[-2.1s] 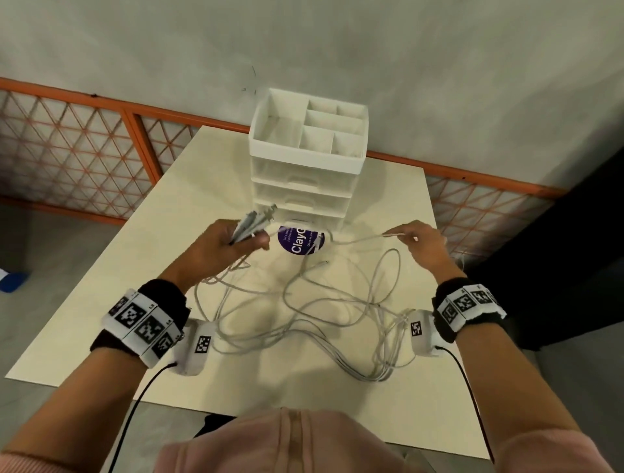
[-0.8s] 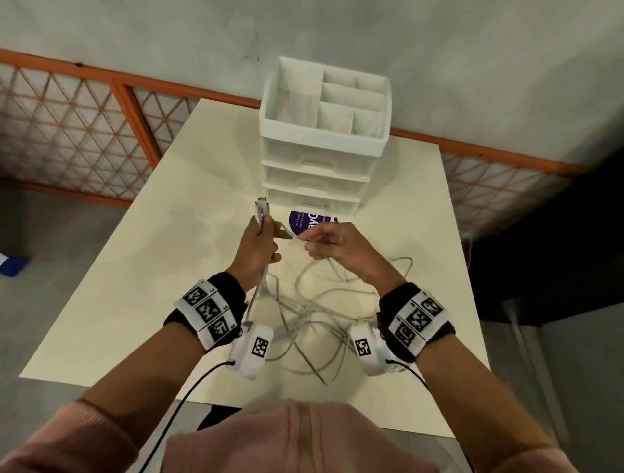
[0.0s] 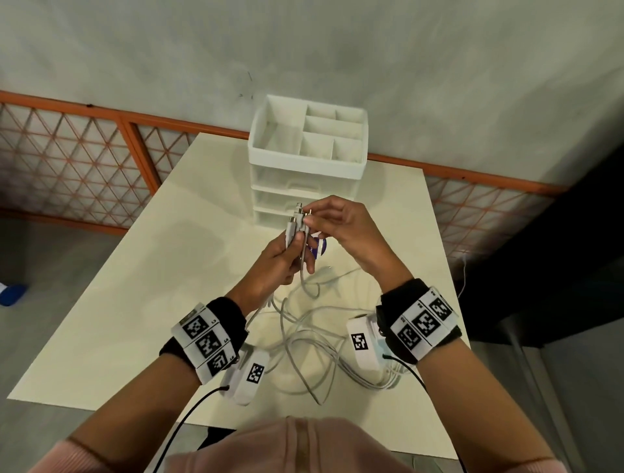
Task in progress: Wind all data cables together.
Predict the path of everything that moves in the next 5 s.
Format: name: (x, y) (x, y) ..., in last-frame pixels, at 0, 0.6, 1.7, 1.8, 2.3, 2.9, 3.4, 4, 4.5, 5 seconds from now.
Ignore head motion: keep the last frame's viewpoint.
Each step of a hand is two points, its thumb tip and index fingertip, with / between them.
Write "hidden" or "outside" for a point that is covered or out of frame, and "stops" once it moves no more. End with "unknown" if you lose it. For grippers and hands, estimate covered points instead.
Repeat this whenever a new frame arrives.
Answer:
bundle of white data cables: (307, 327) (311, 328) (313, 332) (313, 332) (302, 319) (331, 282) (341, 248) (347, 226) (323, 226) (306, 204)
left hand: (301, 230)/(316, 246) (313, 234)/(328, 253) (314, 241)/(317, 265) (313, 241)/(316, 263) (305, 198)/(305, 226) (299, 223)/(282, 227) (292, 207)/(268, 227) (257, 182)/(253, 203) (220, 221)/(212, 244) (201, 204)/(197, 229)
right hand: (305, 219)/(304, 209) (318, 210)/(311, 200) (306, 219)/(307, 215) (307, 218)/(308, 216) (279, 290)/(269, 279) (330, 256)/(343, 263) (328, 256)/(331, 252) (359, 261)/(369, 253) (370, 240)/(377, 243) (382, 220)/(377, 228)

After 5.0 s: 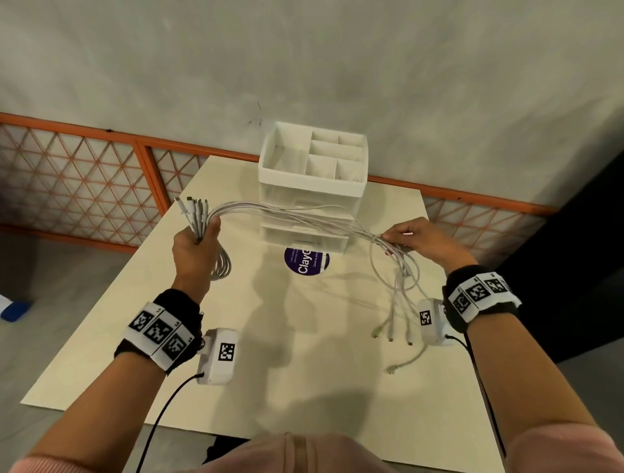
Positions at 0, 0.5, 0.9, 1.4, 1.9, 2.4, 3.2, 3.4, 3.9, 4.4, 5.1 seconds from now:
bundle of white data cables: (312, 218) (303, 262) (311, 273) (331, 251) (332, 215) (331, 268) (325, 309) (322, 307) (325, 288) (339, 282) (320, 253)
left hand: (216, 217)/(212, 240) (220, 205)/(223, 221) (283, 216)/(276, 224) (282, 208)/(273, 230) (245, 190)/(249, 203) (331, 265)/(316, 226) (326, 242)/(307, 252) (317, 212)/(298, 242) (263, 215)/(272, 228) (295, 226)/(297, 267) (318, 237)/(321, 249)
right hand: (381, 234)/(377, 241) (420, 286)/(419, 289) (334, 228)/(335, 215) (323, 240)/(332, 243) (364, 241)/(385, 253) (342, 221)/(345, 266) (400, 290)/(392, 254) (328, 280)/(324, 260) (293, 230)/(302, 251) (298, 215)/(323, 235) (317, 214)/(316, 225)

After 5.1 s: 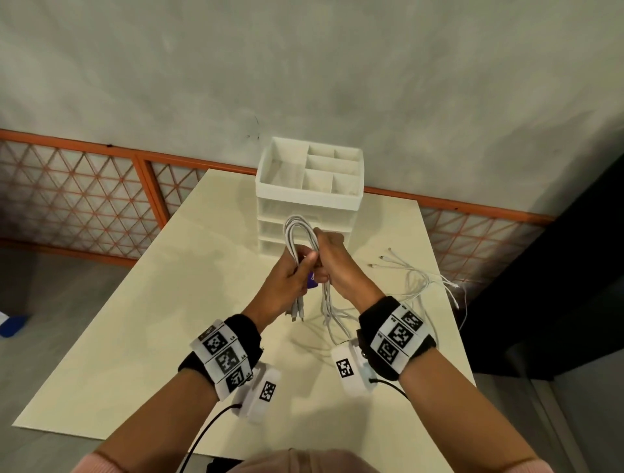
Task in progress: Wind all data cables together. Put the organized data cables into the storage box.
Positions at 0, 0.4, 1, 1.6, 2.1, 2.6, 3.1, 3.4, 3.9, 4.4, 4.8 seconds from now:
bundle of white data cables: (317, 268) (312, 283) (306, 293) (312, 294) (284, 256) (275, 267) (281, 270) (279, 266) (288, 258) (300, 254) (305, 266)
left hand: (315, 253)/(317, 264) (317, 260)/(317, 279) (318, 267)/(311, 285) (328, 260)/(320, 287) (267, 220)/(280, 245) (259, 210)/(263, 223) (291, 217)/(285, 239) (294, 212)/(281, 233) (302, 219)/(295, 239) (314, 231)/(309, 264) (310, 231)/(313, 276)
right hand: (313, 229)/(312, 239) (310, 236)/(310, 238) (308, 234)/(293, 223) (310, 232)/(300, 232) (289, 268)/(294, 270) (286, 282)/(281, 305) (310, 277)/(302, 268) (305, 278)/(299, 264) (307, 264)/(303, 249) (303, 264)/(325, 227) (315, 222)/(336, 249)

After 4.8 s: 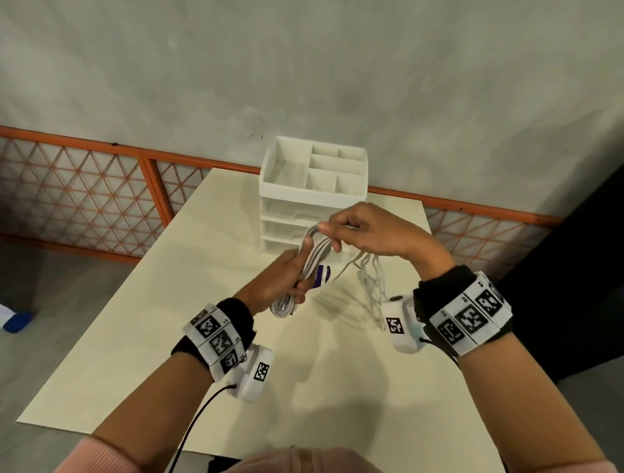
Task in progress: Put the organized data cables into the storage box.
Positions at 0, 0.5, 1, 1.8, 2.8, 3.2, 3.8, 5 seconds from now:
bundle of white data cables: (308, 266) (312, 258) (303, 243) (282, 231) (276, 251) (295, 243) (284, 250) (309, 254)
left hand: (313, 232)/(315, 276) (327, 247)/(318, 269) (320, 222)/(319, 244) (279, 204)/(291, 224) (279, 207)/(280, 221) (306, 216)/(307, 240) (307, 233)/(296, 252) (320, 227)/(322, 262)
right hand: (318, 222)/(339, 249) (319, 208)/(338, 218) (328, 215)/(316, 236) (306, 254)/(308, 250) (332, 270)/(324, 260) (305, 241)/(328, 228) (314, 239)/(334, 254) (326, 228)/(325, 231)

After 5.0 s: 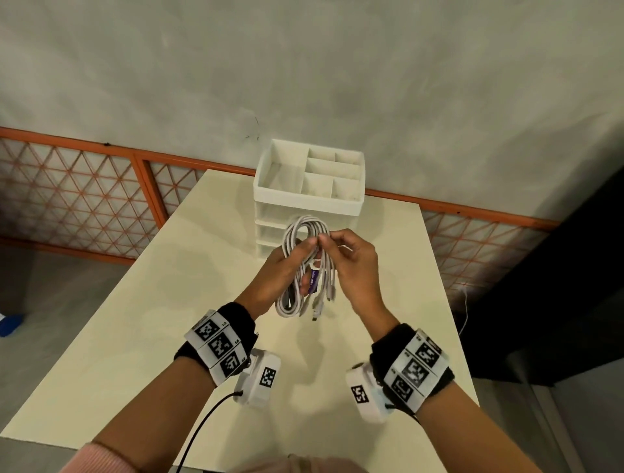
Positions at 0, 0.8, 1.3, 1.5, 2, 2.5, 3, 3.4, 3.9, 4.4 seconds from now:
bundle of white data cables: (304, 263) (291, 267) (301, 270) (301, 274) (293, 282) (301, 286) (319, 268) (336, 277) (311, 236) (310, 246)
translucent plastic drawer: (272, 234) (272, 234) (272, 234) (272, 234) (272, 234) (272, 234) (301, 224) (302, 232) (294, 246) (290, 245)
left hand: (316, 236)/(318, 273) (308, 243)/(317, 265) (319, 254)/(330, 253) (305, 240)/(310, 222) (297, 240)/(284, 250) (292, 242)/(289, 256) (289, 222)/(313, 241) (289, 231)/(302, 241) (285, 257)/(299, 266) (285, 260)/(299, 270)
right hand: (322, 237)/(320, 239) (311, 239)/(309, 236) (292, 307)/(291, 299) (294, 313)/(296, 306) (297, 313)/(306, 307) (298, 311)/(300, 303) (321, 290)/(321, 287) (335, 296)/(335, 295) (316, 257)/(312, 238) (309, 259)/(312, 259)

